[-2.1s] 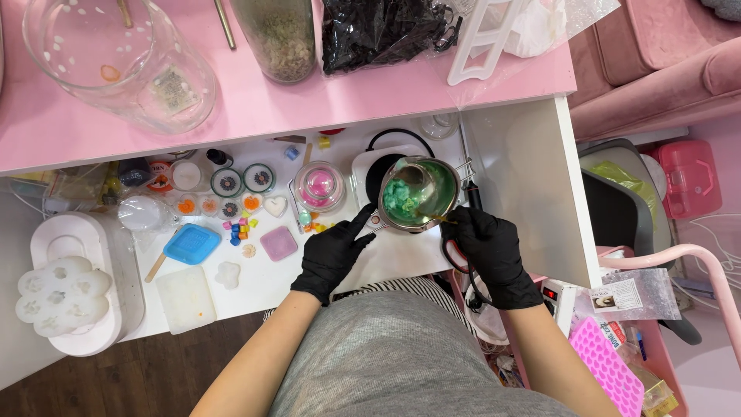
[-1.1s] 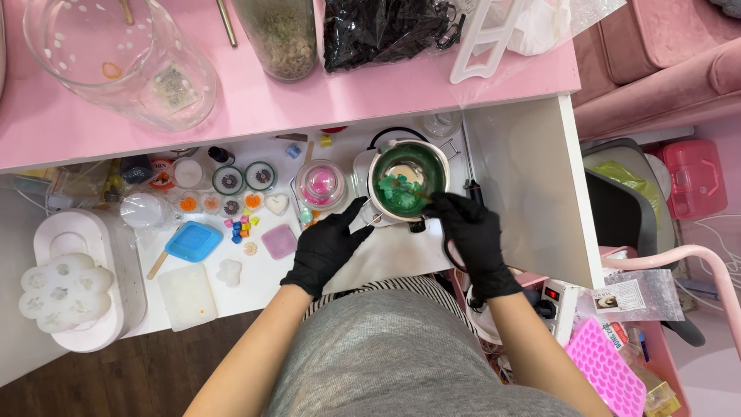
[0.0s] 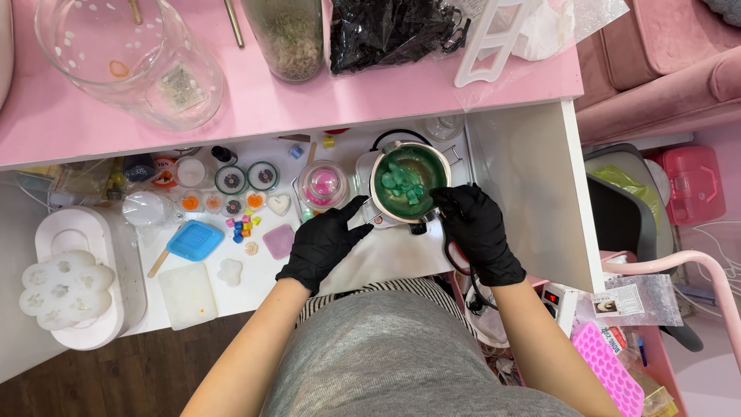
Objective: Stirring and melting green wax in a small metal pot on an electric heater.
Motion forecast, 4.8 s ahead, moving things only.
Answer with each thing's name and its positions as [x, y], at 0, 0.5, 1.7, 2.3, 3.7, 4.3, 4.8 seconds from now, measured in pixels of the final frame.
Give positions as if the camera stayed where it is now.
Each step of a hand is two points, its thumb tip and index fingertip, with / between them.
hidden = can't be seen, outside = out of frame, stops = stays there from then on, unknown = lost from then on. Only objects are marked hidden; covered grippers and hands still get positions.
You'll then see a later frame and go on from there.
thin gold stirring spoon: [424, 192] [434, 187] [424, 191] [418, 182] [442, 170] [436, 157] [428, 150]
right hand: [448, 206]/[439, 194] [452, 200]/[443, 186] [444, 197]/[431, 187] [436, 189]/[425, 181] [461, 176]/[449, 170] [458, 168]/[447, 162] [461, 163]/[449, 155]

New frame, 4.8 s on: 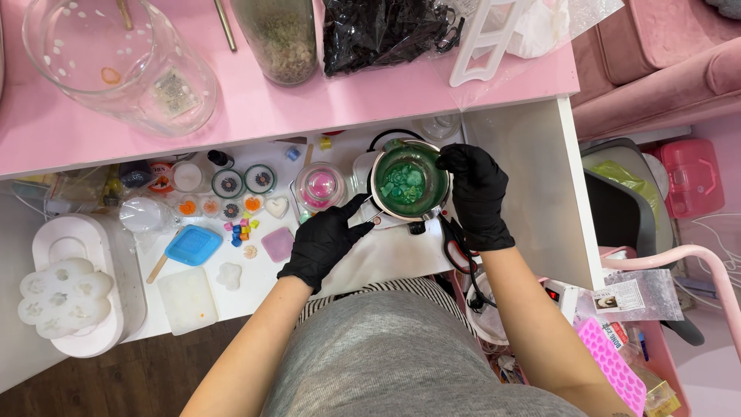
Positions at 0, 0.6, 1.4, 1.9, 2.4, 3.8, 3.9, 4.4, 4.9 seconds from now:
thin gold stirring spoon: [426, 149] [425, 152] [427, 154] [425, 155] [439, 164] [449, 188] [454, 193] [456, 193] [442, 206]
right hand: [459, 162]/[447, 154] [453, 166]/[453, 156] [456, 168]/[450, 162] [457, 163]/[447, 160] [469, 168]/[462, 164] [469, 188]/[467, 180] [467, 187]/[464, 183] [474, 195]/[466, 185] [447, 213]/[453, 200]

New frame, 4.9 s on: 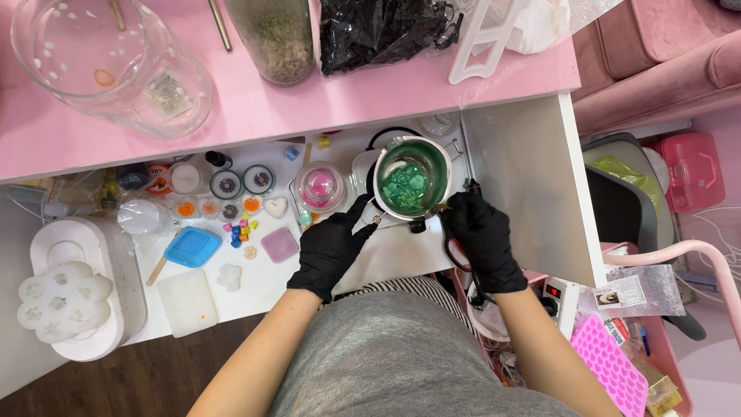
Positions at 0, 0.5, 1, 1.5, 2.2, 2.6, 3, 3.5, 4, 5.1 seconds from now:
thin gold stirring spoon: [441, 206] [421, 198] [423, 182] [406, 204] [411, 218] [440, 211] [452, 195] [450, 185] [450, 191] [422, 193]
left hand: [377, 224]/[368, 193] [372, 226]/[360, 193] [364, 228]/[356, 196] [363, 230]/[356, 196] [362, 234]/[360, 199] [365, 232]/[361, 198] [371, 228]/[364, 193] stops
right hand: [447, 213]/[453, 200] [440, 202]/[432, 190] [435, 195]/[427, 183] [417, 220]/[407, 210] [430, 232]/[411, 223] [460, 224]/[447, 212] [475, 199]/[462, 194] [477, 180]/[461, 182] [472, 185]/[460, 185] [447, 194]/[434, 185]

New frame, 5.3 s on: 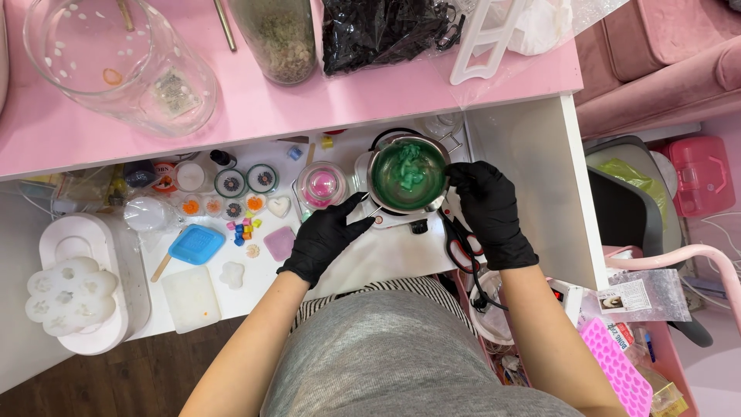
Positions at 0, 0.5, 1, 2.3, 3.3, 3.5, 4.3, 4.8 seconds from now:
thin gold stirring spoon: [442, 181] [425, 174] [419, 164] [427, 146] [408, 175] [448, 163] [404, 153] [411, 142]
right hand: [460, 184]/[445, 174] [446, 182]/[437, 174] [434, 165]/[432, 156] [467, 143]/[449, 143] [415, 184]/[410, 172] [444, 165]/[450, 155] [419, 159]/[413, 146] [419, 152]/[413, 137]

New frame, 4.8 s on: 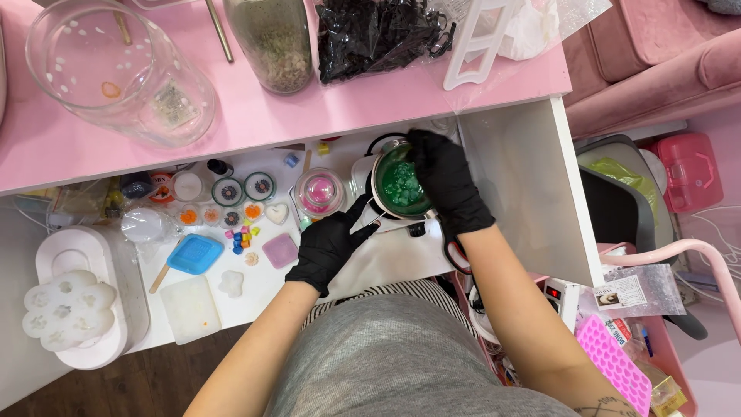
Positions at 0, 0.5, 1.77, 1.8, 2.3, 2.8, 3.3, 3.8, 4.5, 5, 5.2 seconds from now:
thin gold stirring spoon: [408, 144] [401, 167] [438, 168] [437, 171] [424, 183] [424, 158] [427, 158] [436, 192] [442, 185] stops
left hand: [374, 229]/[368, 193] [377, 228]/[368, 192] [375, 231]/[365, 197] [375, 231]/[365, 197] [375, 233]/[365, 198] [375, 232]/[365, 199] [376, 233]/[366, 199] [377, 232]/[363, 210] [376, 230]/[362, 222] stops
right hand: [416, 154]/[409, 138] [417, 164]/[409, 158] [448, 183]/[435, 172] [450, 183]/[437, 171] [443, 186]/[436, 176] [452, 173]/[448, 162] [451, 168]/[446, 159] [448, 195]/[440, 183] [451, 220]/[464, 198] [421, 228]/[414, 228] [421, 229]/[414, 229]

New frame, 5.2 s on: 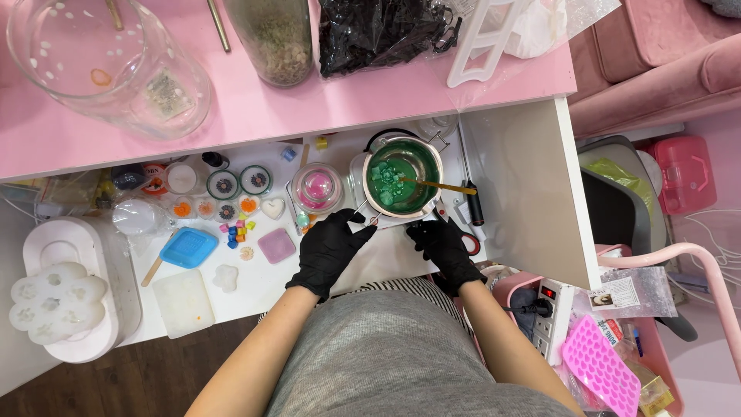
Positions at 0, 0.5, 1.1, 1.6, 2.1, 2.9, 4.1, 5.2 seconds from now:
thin gold stirring spoon: [440, 185] [440, 185] [427, 182] [410, 190] [437, 177] [442, 190] [441, 200] [448, 183]
right hand: [418, 230]/[411, 230] [420, 230]/[413, 231] [437, 192]/[431, 178] [426, 190]/[419, 184] [449, 181]/[437, 172] [462, 196]/[454, 184] [455, 218]/[458, 207] [467, 205]/[461, 191]

